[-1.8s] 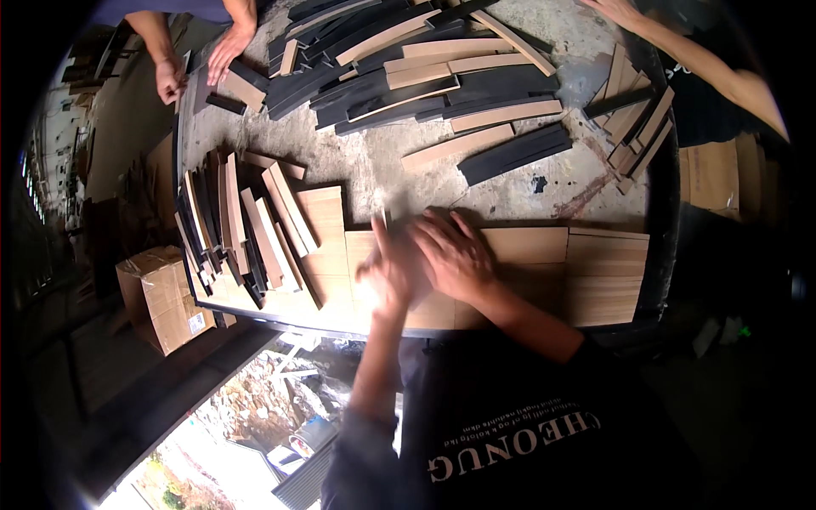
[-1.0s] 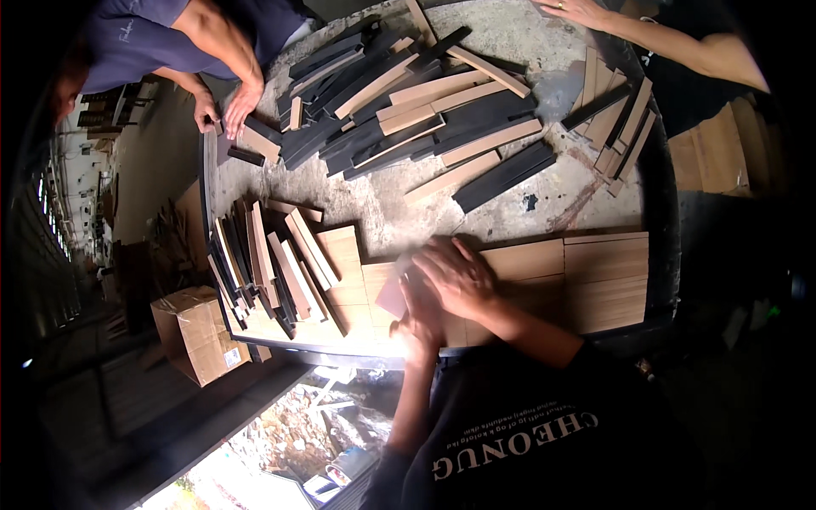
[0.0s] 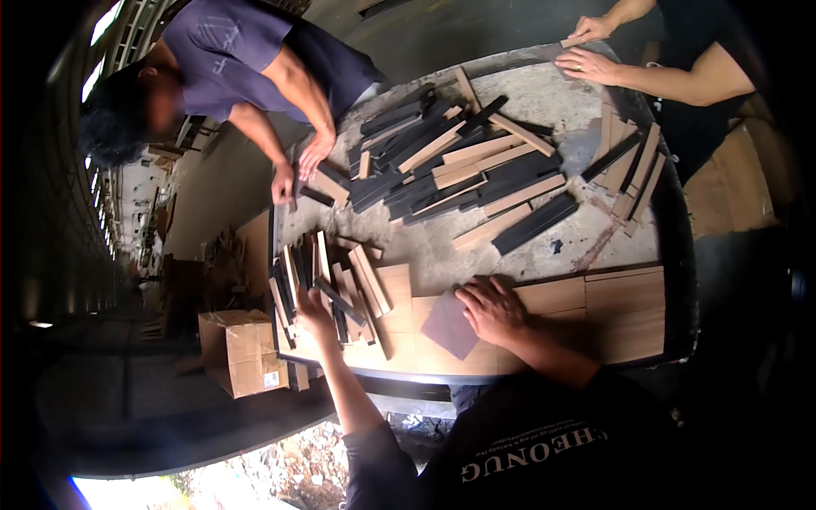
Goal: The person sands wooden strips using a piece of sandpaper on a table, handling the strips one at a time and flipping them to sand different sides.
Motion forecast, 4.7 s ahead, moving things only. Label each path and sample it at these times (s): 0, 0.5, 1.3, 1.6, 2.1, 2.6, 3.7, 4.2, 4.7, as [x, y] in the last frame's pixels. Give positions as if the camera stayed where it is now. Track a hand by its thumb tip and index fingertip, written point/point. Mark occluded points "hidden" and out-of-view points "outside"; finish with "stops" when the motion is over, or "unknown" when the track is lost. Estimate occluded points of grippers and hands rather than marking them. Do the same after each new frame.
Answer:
black-edged wooden strip: [492, 228] [490, 227] [443, 326] [450, 321] [443, 302] [451, 322] [441, 298] [413, 291] [439, 356]
left hand: [319, 283]/[308, 278] [462, 251]/[457, 237] [446, 333]/[446, 326] [462, 335]/[450, 316] [458, 322]/[438, 299] [456, 345]/[438, 316] [451, 315]/[432, 293] [419, 301]/[417, 289] [427, 356]/[425, 338]

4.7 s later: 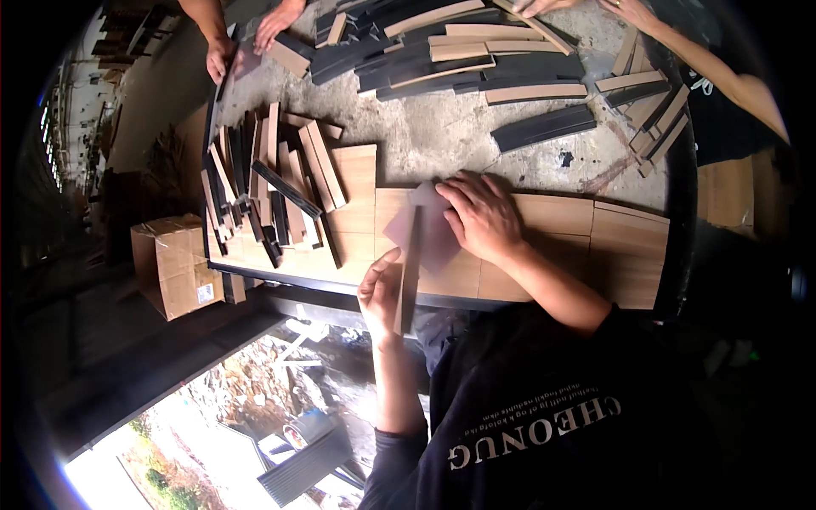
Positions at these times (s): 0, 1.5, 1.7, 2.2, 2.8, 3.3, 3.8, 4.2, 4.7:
black-edged wooden strip: [411, 270] [429, 275] [421, 269] [420, 255] [406, 252] [411, 279] [422, 246] [426, 229] [180, 294]
left hand: [391, 269]/[390, 245] [418, 310]/[433, 301] [412, 298]/[426, 292] [430, 290]/[431, 285] [412, 284]/[422, 268] [404, 288]/[418, 263] [437, 258]/[413, 237] [432, 236]/[412, 217] [184, 281]/[191, 286]

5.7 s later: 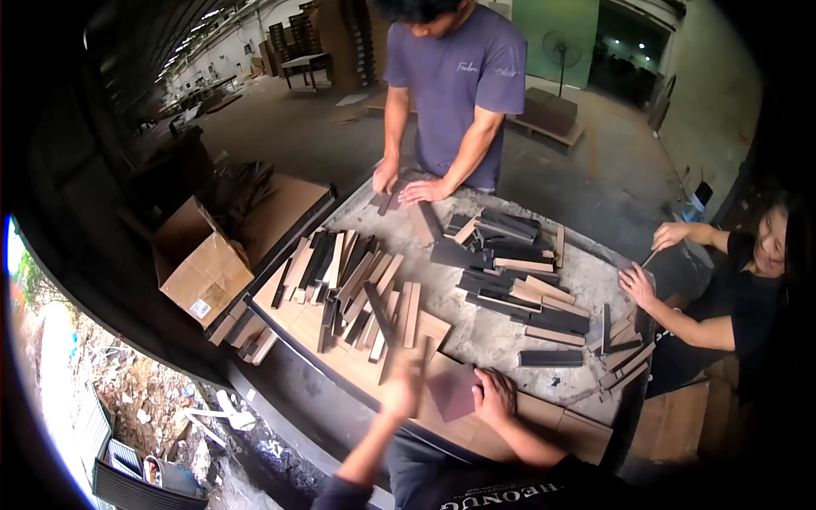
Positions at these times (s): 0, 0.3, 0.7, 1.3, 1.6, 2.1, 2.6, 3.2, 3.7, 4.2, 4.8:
black-edged wooden strip: [422, 372] [460, 365] [439, 408] [426, 420] [429, 424] [436, 350] [444, 421] [440, 354] [430, 326] [438, 387] [438, 392]
left hand: [413, 377]/[409, 365] [458, 375]/[450, 362] [439, 398]/[450, 391] [423, 410]/[443, 402] [432, 414]/[440, 411] [443, 336]/[440, 333] [443, 411]/[447, 406] [448, 354]/[445, 333] [441, 327]/[439, 313] [441, 405]/[433, 384] [436, 403]/[437, 388]

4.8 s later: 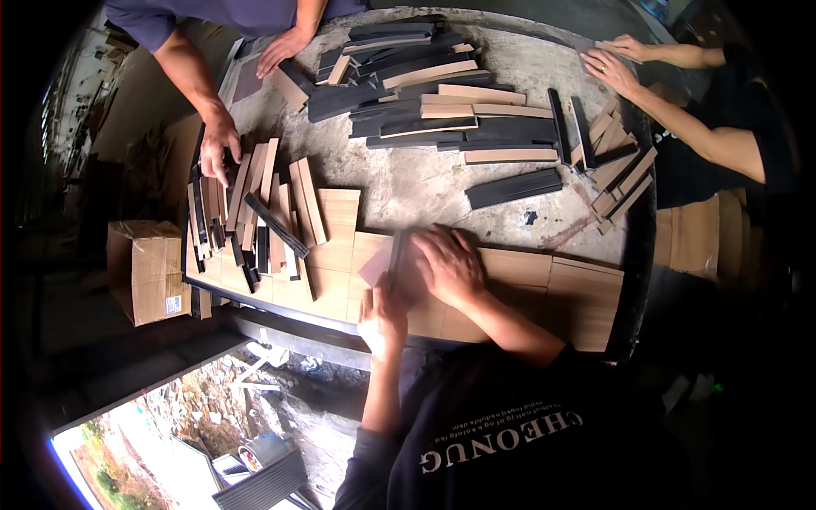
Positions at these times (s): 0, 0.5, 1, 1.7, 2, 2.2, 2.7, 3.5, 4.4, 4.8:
black-edged wooden strip: [395, 268] [280, 196] [279, 179] stops
black-edged wooden strip: hidden hidden [461, 189] [391, 229] [361, 286] [378, 279] [403, 269] [386, 228] [353, 256] [384, 264]
purple sandpaper square: [396, 269] [400, 269] [406, 285] [408, 276] [398, 271] [399, 271] [396, 265] [409, 278] [405, 268] [409, 266]
left hand: [393, 289]/[384, 272] [297, 190]/[275, 178] [469, 176]/[463, 166] [387, 268]/[388, 255] [362, 320]/[377, 304] [378, 305]/[388, 305] [404, 284]/[390, 266] [394, 235]/[382, 206] [349, 269]/[368, 206] [376, 264]/[379, 244]

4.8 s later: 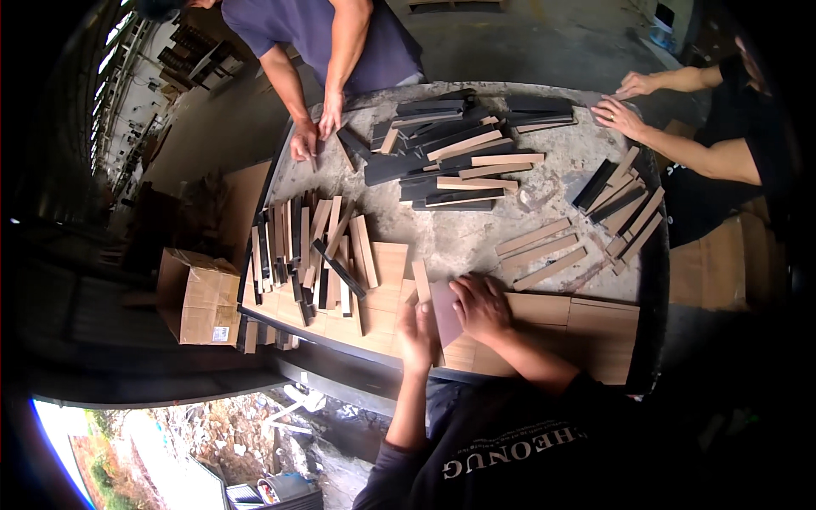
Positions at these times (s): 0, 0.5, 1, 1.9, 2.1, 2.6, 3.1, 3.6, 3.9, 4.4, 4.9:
black-edged wooden strip: [426, 306] [423, 238] [701, 399] [432, 325] [431, 266] [402, 321] [416, 312] [444, 317] [439, 295] [427, 265] [408, 262]
black-edged wooden strip: [533, 236] [533, 236] [533, 236] [533, 236] [533, 236] [533, 236] [533, 236] [533, 236] [533, 236] [533, 236] [501, 261]
purple sandpaper square: [447, 311] [435, 317] [435, 317] [436, 314] [451, 314] [437, 307] [440, 312] [435, 311] [437, 314] [445, 323] [425, 314]
left hand: [419, 305]/[422, 290] [427, 239]/[422, 220] [624, 455]/[639, 407] [441, 327]/[423, 306] [440, 280]/[418, 251] [404, 341]/[419, 311] [416, 323]/[431, 313] [442, 330]/[432, 314] [442, 309]/[431, 286] [427, 278]/[423, 248] [495, 248]/[495, 231]

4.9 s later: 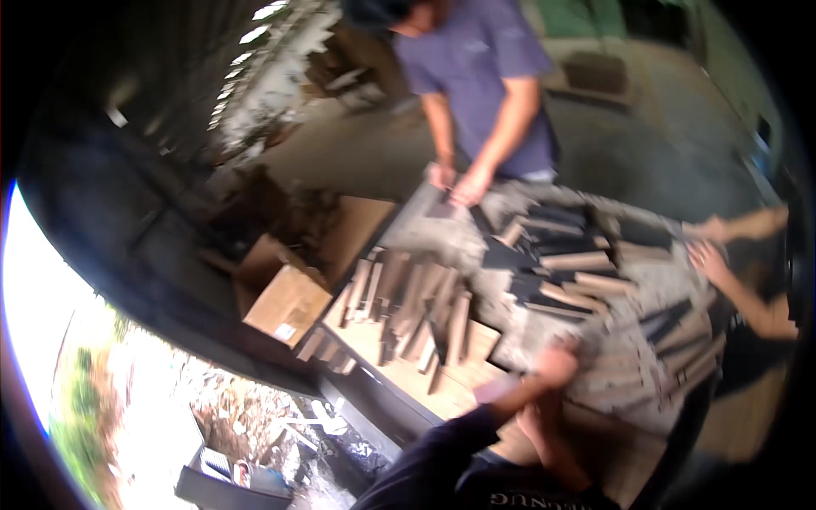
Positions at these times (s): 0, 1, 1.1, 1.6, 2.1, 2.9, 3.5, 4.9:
black-edged wooden strip: [507, 344] [476, 325] stops
black-edged wooden strip: [582, 372] [507, 393] [509, 394] [508, 319] [524, 356] [498, 387] [498, 382] [517, 378]
purple sandpaper square: [500, 393] [513, 392] [514, 394] [510, 396] stops
left hand: [581, 358]/[587, 343] [501, 416]/[499, 396] [501, 413]/[496, 394] [507, 331]/[500, 319] [520, 370]/[516, 347] [484, 387]/[509, 378] [494, 388]/[501, 391] [506, 387]/[503, 365]

